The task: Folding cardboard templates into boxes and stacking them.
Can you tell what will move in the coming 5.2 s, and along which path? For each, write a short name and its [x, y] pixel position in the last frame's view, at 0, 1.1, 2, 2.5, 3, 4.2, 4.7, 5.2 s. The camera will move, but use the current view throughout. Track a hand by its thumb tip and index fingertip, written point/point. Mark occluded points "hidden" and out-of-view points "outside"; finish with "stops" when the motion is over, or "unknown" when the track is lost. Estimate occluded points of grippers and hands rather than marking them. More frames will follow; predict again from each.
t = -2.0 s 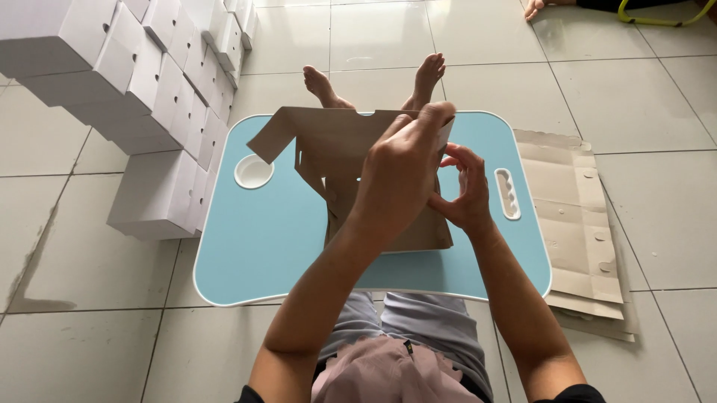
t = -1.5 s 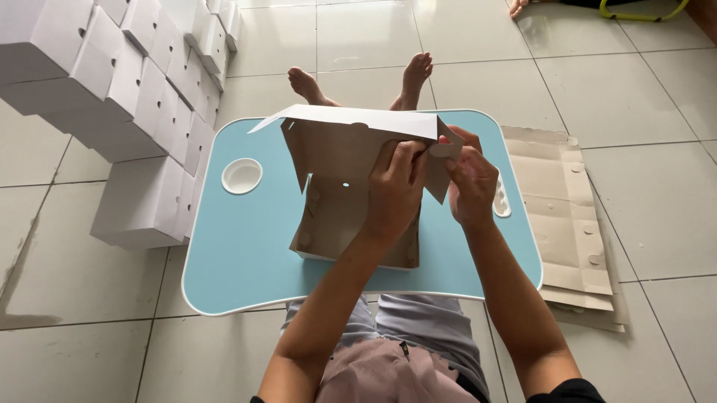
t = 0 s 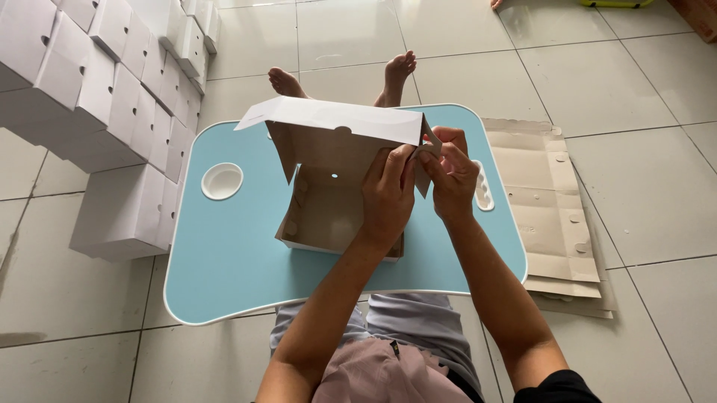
white cardboard box: [342, 179] [338, 174] [367, 194] [388, 210] [400, 204] [403, 200] [408, 193] [382, 188]
left hand: [415, 156]/[416, 149] [415, 158]/[416, 148] [329, 173]/[296, 139] [379, 218]/[357, 212] [350, 210]/[346, 215] [367, 209]/[361, 212] [345, 212]/[343, 201] [333, 191]/[294, 135]
right hand: [421, 153]/[417, 154] [413, 158]/[414, 154] [453, 144]/[459, 142] [401, 226]/[390, 210] [440, 213]/[436, 220] [388, 220]/[386, 218] [370, 200]/[372, 191] [333, 183]/[332, 168]

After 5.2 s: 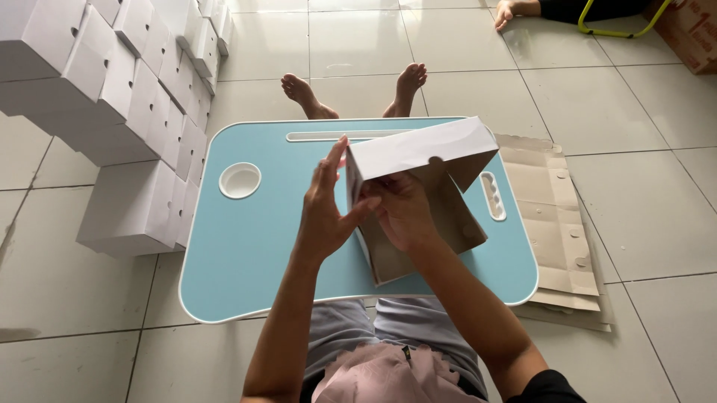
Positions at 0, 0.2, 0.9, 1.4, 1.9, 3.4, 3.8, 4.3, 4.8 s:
white cardboard box: [421, 193] [413, 199] [393, 205] [393, 209] [390, 201] stops
left hand: [379, 193]/[344, 137] [349, 172]/[337, 131] [344, 191]/[338, 153] [336, 185]/[341, 165] [320, 191]/[335, 155] [344, 272]/[329, 233] [345, 271]/[337, 234] [320, 256]/[328, 243] [372, 209]/[365, 183]
right hand: [369, 187]/[369, 172] [364, 193]/[359, 191] [434, 206]/[451, 162] [439, 188]/[439, 171] [437, 199]/[429, 162] [364, 228]/[347, 205] [365, 233]/[344, 209] [356, 246]/[346, 223] [385, 208]/[378, 188]

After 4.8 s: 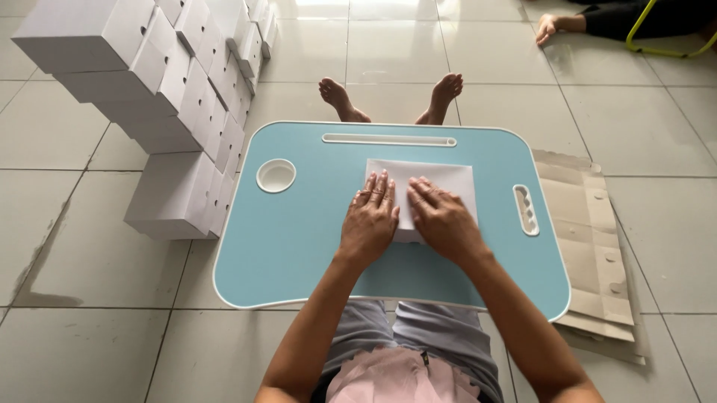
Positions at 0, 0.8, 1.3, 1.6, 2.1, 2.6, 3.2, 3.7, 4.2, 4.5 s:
white cardboard box: [419, 200] [322, 202] [227, 239] [131, 243] [159, 182] [170, 169] [220, 182] stops
left hand: [398, 209]/[393, 183] [294, 230]/[258, 204] [190, 262]/[160, 246] [117, 274]/[83, 283] [151, 204]/[132, 222] [151, 184]/[142, 202] [356, 159]/[336, 140] [423, 170]/[413, 146] [492, 168]/[489, 143] [461, 173]/[460, 150]
right hand: [412, 209]/[407, 188] [372, 181]/[369, 155] [282, 191]/[273, 175] [263, 203]/[247, 192] [273, 212]/[256, 210] [277, 214]/[261, 212] [357, 162]/[354, 149] [550, 136]/[555, 122] [561, 247]/[566, 227] [520, 244]/[529, 237]

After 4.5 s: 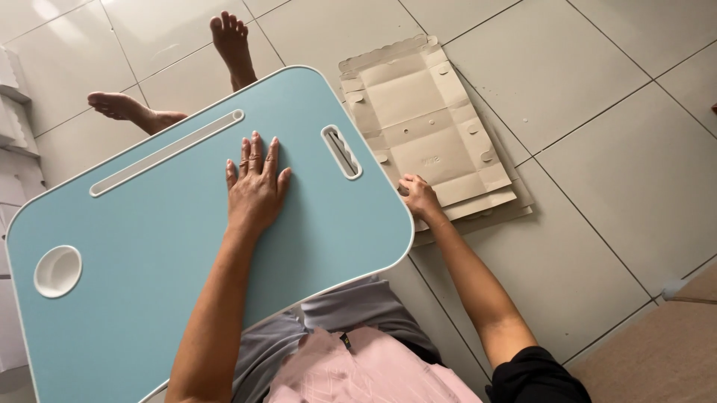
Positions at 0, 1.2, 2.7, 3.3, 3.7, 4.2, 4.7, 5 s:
flat brown and white cardboard template: [426, 132] [359, 164] [357, 163] [145, 185] outside hidden hidden hidden
left hand: [287, 169]/[273, 140] [254, 188]/[241, 159] [253, 189]/[242, 162] [191, 181]/[187, 155] [127, 226]/[87, 189] [216, 365]/[180, 318] [177, 389]/[169, 363] [136, 368]/[110, 351]
right hand: [392, 193]/[397, 180] [391, 198]/[390, 203] [412, 156]/[408, 130] [248, 162]/[216, 148] [156, 379]/[126, 388] [281, 319]/[254, 270] [308, 307]/[289, 291] [300, 277]/[285, 259]

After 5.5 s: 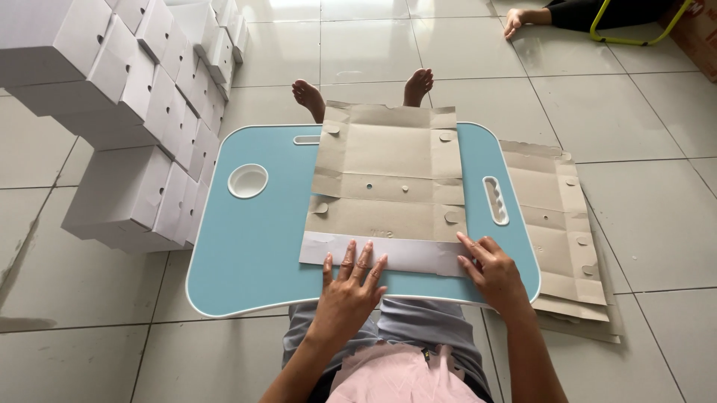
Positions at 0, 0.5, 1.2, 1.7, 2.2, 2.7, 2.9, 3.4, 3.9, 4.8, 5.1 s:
flat brown and white cardboard template: [387, 188] [387, 188] [387, 190] [387, 204] [388, 189] [387, 188] [383, 191] [384, 189] [382, 187] [383, 197] [384, 199]
left hand: [385, 289]/[383, 257] [391, 303]/[379, 260] [393, 311]/[384, 258] [333, 302]/[340, 266] [319, 237]/[316, 209] [383, 196]/[384, 164] [400, 212]/[400, 187] [403, 212]/[399, 184] [401, 211]/[397, 183] [386, 182]/[381, 160] [357, 170]/[346, 150]
right hand: [463, 259]/[462, 232] [377, 317]/[391, 257] [381, 323]/[395, 257] [454, 307]/[449, 272] [486, 230]/[483, 219] [444, 177]/[445, 169] [430, 182]/[430, 171] [394, 148]/[397, 132] [384, 144]/[396, 122] [389, 157]/[396, 154] [393, 159]/[396, 158]

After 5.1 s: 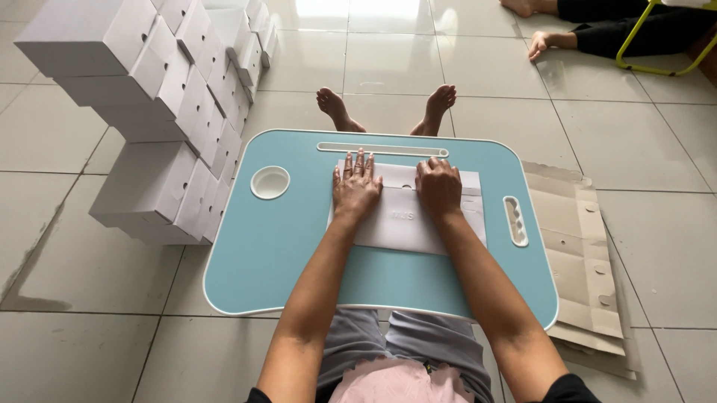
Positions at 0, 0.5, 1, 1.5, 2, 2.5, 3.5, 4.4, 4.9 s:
left hand: [383, 177]/[373, 156] [379, 178]/[367, 155] [379, 179]/[372, 154] [399, 174]/[388, 153] [377, 173]/[362, 151] [377, 171]/[361, 148] [368, 169]/[352, 149] [425, 186]/[424, 165] [359, 175]/[348, 155]
right hand: [419, 169]/[421, 169] [386, 181]/[393, 164] [437, 179]/[452, 161] [441, 176]/[451, 157] [404, 175]/[418, 158] [417, 174]/[438, 158] [422, 178]/[428, 162] [446, 176]/[457, 160] [433, 181]/[443, 164]

